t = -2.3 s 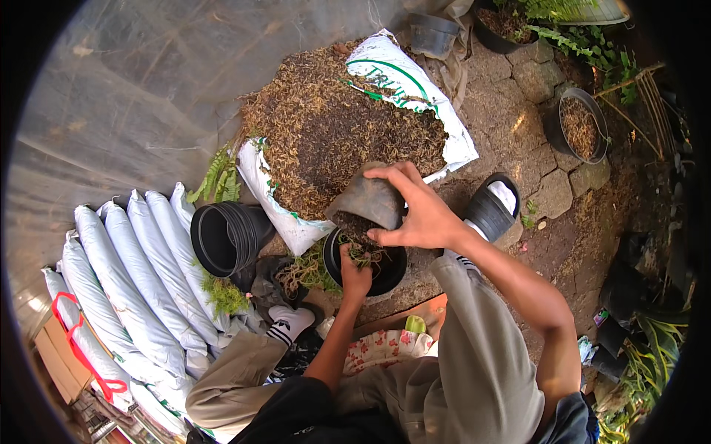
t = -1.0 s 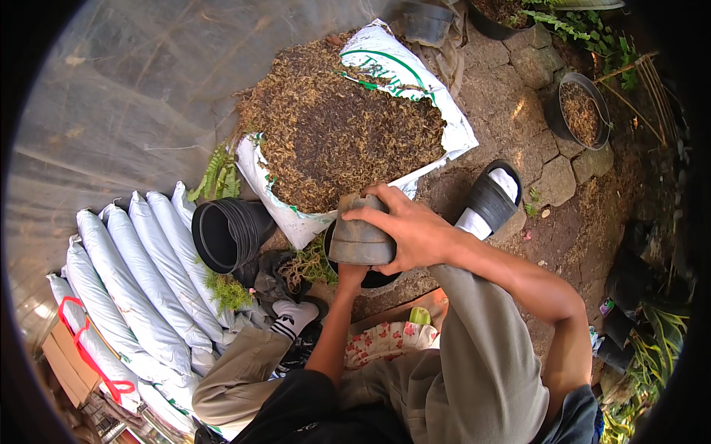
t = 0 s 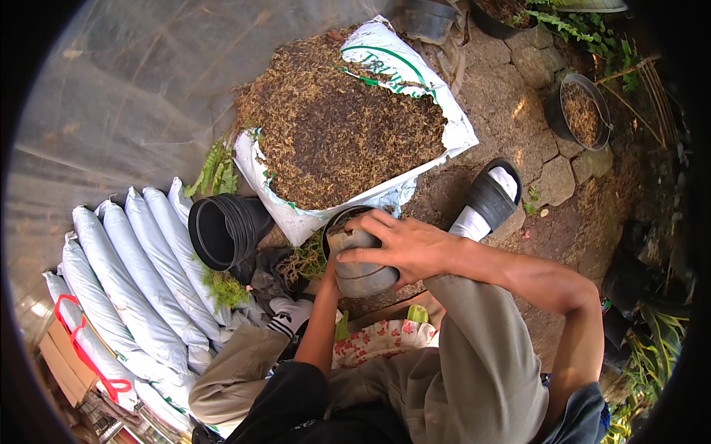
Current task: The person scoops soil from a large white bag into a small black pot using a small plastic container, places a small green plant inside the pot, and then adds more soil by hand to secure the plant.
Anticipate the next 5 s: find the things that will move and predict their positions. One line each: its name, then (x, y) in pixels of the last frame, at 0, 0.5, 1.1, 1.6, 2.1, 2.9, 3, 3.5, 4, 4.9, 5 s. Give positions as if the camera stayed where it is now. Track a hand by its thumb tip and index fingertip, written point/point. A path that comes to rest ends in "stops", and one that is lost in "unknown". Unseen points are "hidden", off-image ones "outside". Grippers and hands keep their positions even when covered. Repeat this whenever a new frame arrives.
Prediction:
small gray plastic scoop pot: (362, 261) (358, 219) (386, 240) (397, 249) (388, 243) (369, 224) (363, 220) (335, 225) (335, 243) (334, 254) (333, 249)
left hand: (363, 245)/(358, 228) (370, 230)/(367, 215) (371, 221)/(374, 204) (365, 226)/(367, 211) (365, 225)/(366, 215) (367, 226)/(369, 210) (368, 227)/(368, 210) (394, 232)/(378, 211) (410, 228)/(388, 209) (427, 230)/(404, 208) (423, 229)/(398, 209)
right hand: (395, 280)/(346, 259) (380, 247)/(352, 185) (381, 260)/(396, 213) (391, 267)/(419, 229) (385, 261)/(408, 221) (375, 244)/(377, 195) (370, 244)/(367, 190) (352, 248)/(329, 196) (354, 262)/(322, 215) (366, 268)/(316, 242) (363, 264)/(316, 234)

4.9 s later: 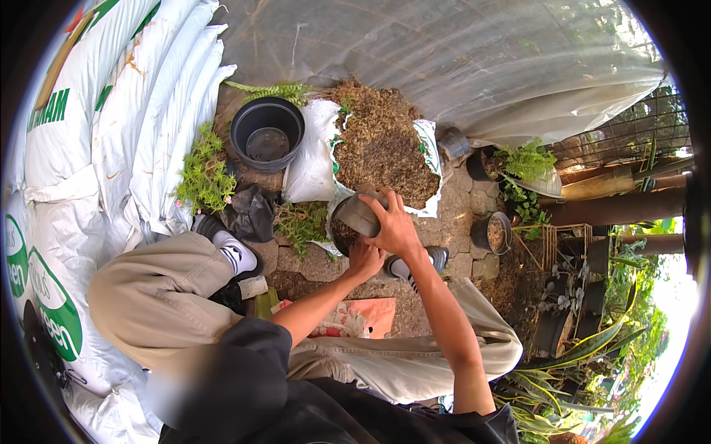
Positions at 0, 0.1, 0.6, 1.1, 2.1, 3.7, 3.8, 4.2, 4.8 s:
small gray plastic scoop pot: (361, 214) (362, 211) (434, 184) (411, 177) (412, 167) (383, 216) (384, 217) (380, 215) (378, 211)
left hand: (383, 251)/(376, 229) (382, 248)/(372, 227) (372, 243)/(360, 222) (364, 235)/(353, 219) (350, 187)/(346, 191) (331, 216)/(326, 209) stops
right hand: (369, 238)/(363, 197) (369, 234)/(367, 193) (423, 188)/(450, 184) (396, 183)/(425, 176) (419, 168)/(423, 170) (373, 230)/(398, 202) stops

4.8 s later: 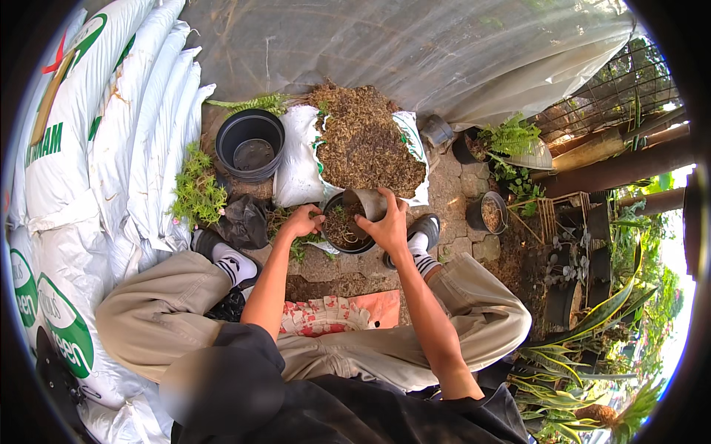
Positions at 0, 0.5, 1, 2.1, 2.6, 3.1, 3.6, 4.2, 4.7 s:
small gray plastic scoop pot: (367, 204) (372, 195) (372, 194) (383, 194) (380, 195) (394, 189) (399, 187) (396, 191) (391, 192)
left hand: (324, 217)/(319, 215) (325, 217)/(320, 215) (326, 217)/(321, 216) (326, 217)/(320, 216) (323, 217)/(316, 212) (341, 217)/(342, 202) (339, 219)/(342, 206) (332, 219)/(333, 213) (343, 215)/(339, 207)
right hand: (361, 220)/(382, 189) (368, 210)/(393, 181) (367, 209)/(392, 178) (376, 204)/(404, 178) (374, 206)/(399, 178) (399, 192)/(415, 183) (409, 193)/(423, 188) (403, 193)/(415, 186) (400, 194)/(411, 186)

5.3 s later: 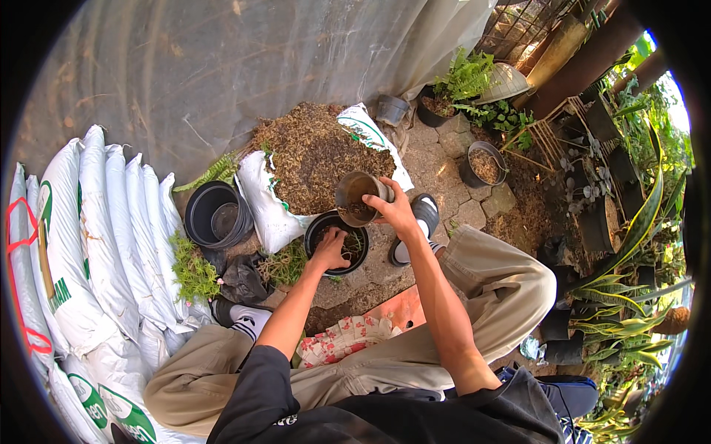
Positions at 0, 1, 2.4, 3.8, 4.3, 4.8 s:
small gray plastic scoop pot: (362, 198) (370, 191) (349, 168) (358, 164) (376, 146) (362, 157)
small green plant with roots: (347, 245) (334, 240) (332, 248) stops
left hand: (345, 264)/(343, 233) (346, 258)/(346, 243) (368, 264)/(352, 256) stops
right hand: (366, 198)/(380, 181) (376, 191)/(393, 181) (339, 180)/(363, 159) (365, 152)/(365, 154) (379, 137)/(388, 138) (368, 150)/(370, 147)

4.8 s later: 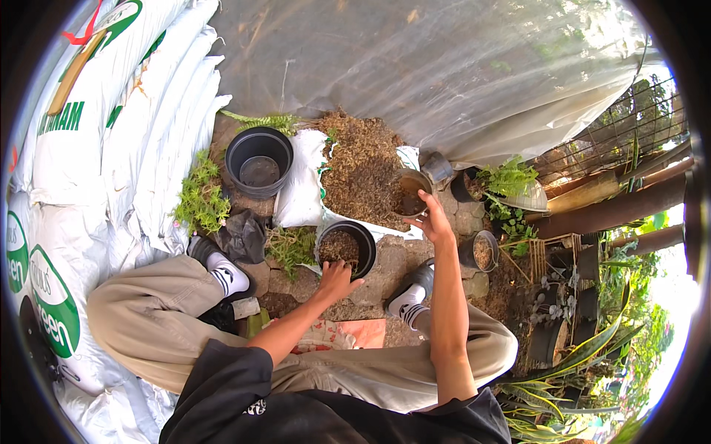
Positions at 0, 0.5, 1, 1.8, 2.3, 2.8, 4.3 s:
small gray plastic scoop pot: (410, 193) (388, 223) (379, 233) (379, 234) (376, 232) stops
right hand: (422, 192)/(419, 189) (398, 220)/(405, 206) (381, 232)/(393, 212) (376, 237)/(394, 212) (373, 235)/(393, 211) (370, 236)/(388, 209) (368, 240)/(386, 208)

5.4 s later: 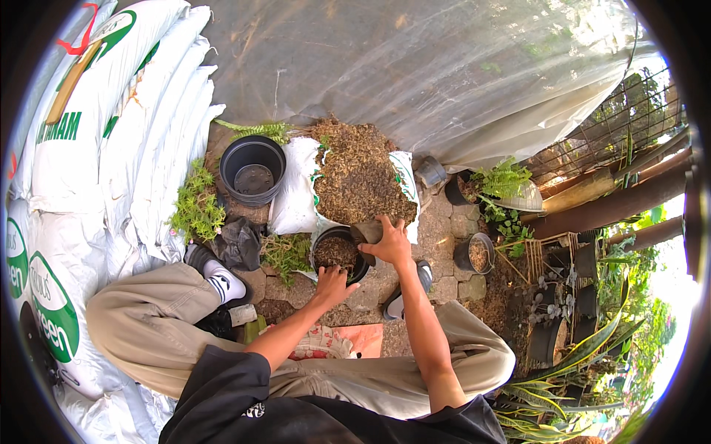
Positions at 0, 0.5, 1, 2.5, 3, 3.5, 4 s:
left hand: (357, 285)/(342, 275) (358, 286)/(342, 275) (358, 287)/(343, 272) (337, 277)/(329, 278) (338, 278)/(332, 268) (333, 276)/(331, 272) (326, 273)/(327, 253)

